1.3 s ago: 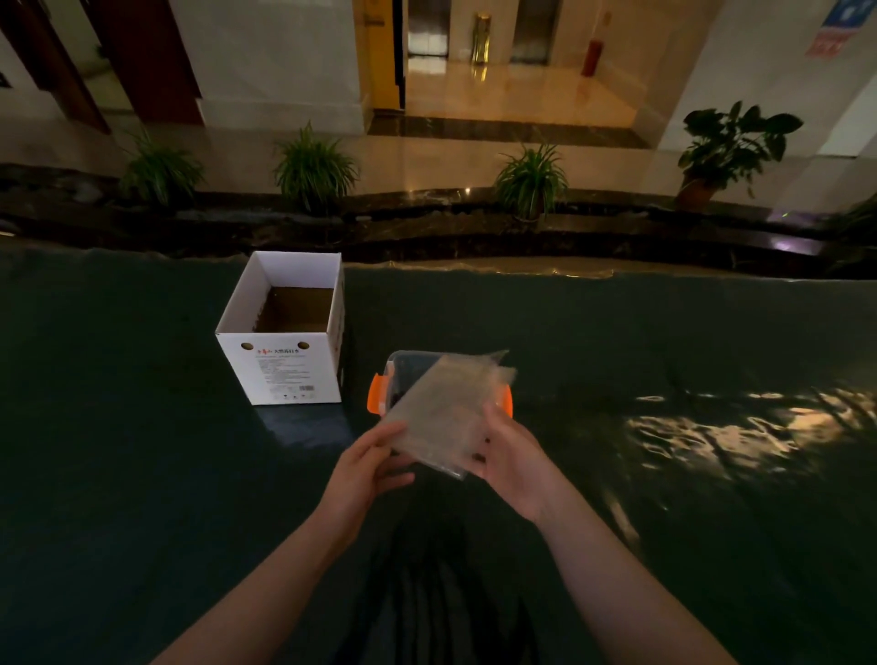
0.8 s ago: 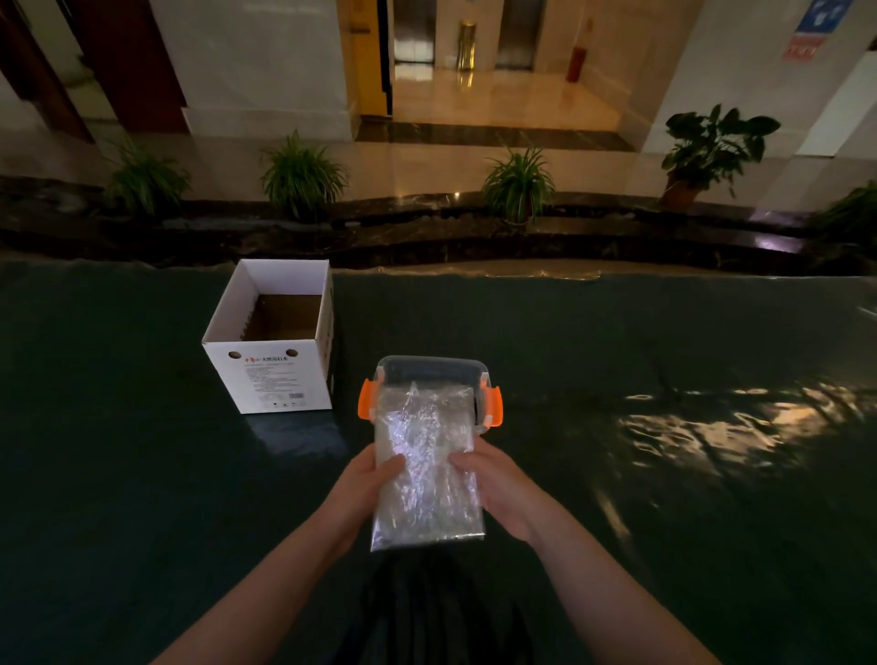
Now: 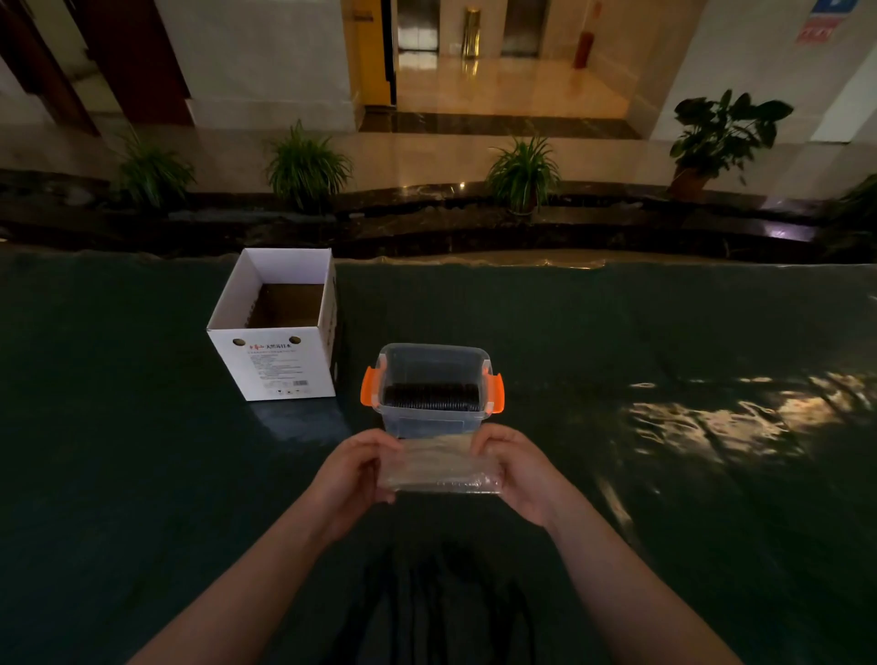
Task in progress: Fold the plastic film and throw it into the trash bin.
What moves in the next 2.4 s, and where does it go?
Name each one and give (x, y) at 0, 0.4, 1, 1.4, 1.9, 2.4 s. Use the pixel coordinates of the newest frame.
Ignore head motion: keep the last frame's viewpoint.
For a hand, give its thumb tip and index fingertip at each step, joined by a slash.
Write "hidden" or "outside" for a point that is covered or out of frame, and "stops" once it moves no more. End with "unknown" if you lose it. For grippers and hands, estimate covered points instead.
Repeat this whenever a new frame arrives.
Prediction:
clear plastic film: (438, 465) (447, 467) (495, 523) outside outside hidden
left hand: (389, 447)/(406, 453) (426, 481)/(417, 454) (469, 550)/(468, 512) (522, 629)/(538, 610) (534, 646)/(548, 626) (537, 646)/(554, 622)
right hand: (474, 452)/(471, 453) (488, 448)/(479, 454) (540, 556)/(534, 546) outside outside outside

